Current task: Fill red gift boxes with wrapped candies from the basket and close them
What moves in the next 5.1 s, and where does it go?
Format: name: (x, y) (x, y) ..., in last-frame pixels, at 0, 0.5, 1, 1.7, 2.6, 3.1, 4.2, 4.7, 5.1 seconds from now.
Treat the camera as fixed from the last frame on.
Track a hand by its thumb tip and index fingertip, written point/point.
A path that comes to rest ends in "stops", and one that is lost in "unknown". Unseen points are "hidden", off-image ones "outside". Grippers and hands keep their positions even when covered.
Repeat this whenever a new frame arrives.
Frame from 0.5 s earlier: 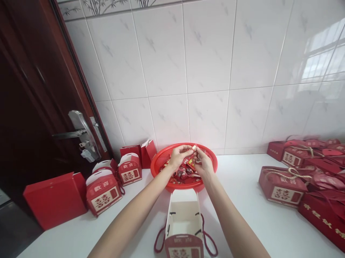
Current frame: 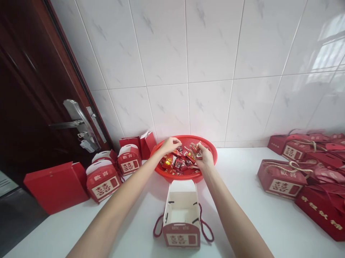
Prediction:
handful of wrapped candies: (197, 150) (197, 152) (196, 154) (195, 154) (196, 153) (197, 153) (195, 153) (191, 153) (190, 153)
left hand: (185, 145)/(182, 146) (179, 162)/(173, 157) (178, 145)/(178, 150) (176, 160)/(181, 157) (171, 157)/(175, 155) (181, 154)/(180, 153) (178, 139)/(183, 137) (184, 143)/(182, 135) (184, 144)/(181, 135)
right hand: (195, 142)/(199, 145) (196, 146)/(199, 145) (194, 147)/(197, 146) (195, 148)/(196, 145) (196, 147)/(198, 146) (196, 146)/(198, 145) (187, 148)/(193, 147) (185, 149)/(189, 147) (183, 150)/(190, 147)

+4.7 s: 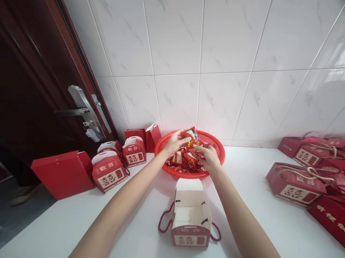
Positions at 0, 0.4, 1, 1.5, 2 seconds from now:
handful of wrapped candies: (199, 150) (199, 149) (200, 146) (203, 141) (186, 201)
left hand: (192, 139)/(189, 130) (192, 140)/(188, 130) (193, 144)/(189, 133) (185, 149)/(185, 142) (175, 205)/(182, 195)
right hand: (193, 145)/(197, 144) (191, 146)/(198, 143) (202, 141)/(207, 141) (199, 137)/(204, 136) (186, 203)/(187, 206)

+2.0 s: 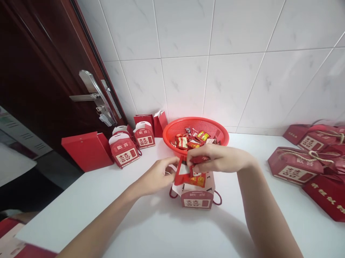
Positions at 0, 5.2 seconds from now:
red gift box with cord handles: (196, 188) (197, 202)
handful of wrapped candies: (195, 169) (203, 202)
left hand: (184, 174)/(190, 168) (194, 198)/(197, 203)

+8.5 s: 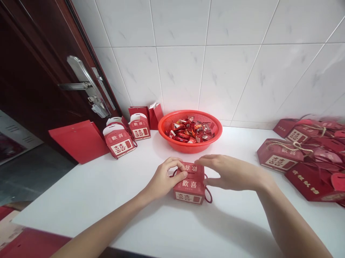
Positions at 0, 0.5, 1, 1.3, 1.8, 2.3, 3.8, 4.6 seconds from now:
red gift box with cord handles: (190, 182) (190, 183) (190, 184) (189, 183) (189, 184) (194, 182) (210, 171) (225, 157)
left hand: (187, 172)/(183, 173) (187, 172)/(181, 161) (187, 172)/(182, 161) (186, 172)/(183, 164) (185, 173)/(183, 167) (184, 148)/(187, 143) (209, 178)/(207, 159) (193, 182)/(194, 170)

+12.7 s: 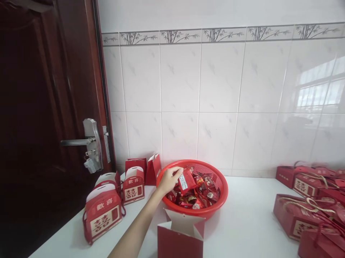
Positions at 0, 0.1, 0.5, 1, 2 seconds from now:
red snack packet with yellow emblem: (186, 181) (185, 180) (184, 173) (194, 173) (204, 173)
left hand: (184, 169)/(186, 175) (182, 168)/(184, 173) (180, 165)/(180, 166) (180, 173)/(183, 171) (189, 182)/(179, 182)

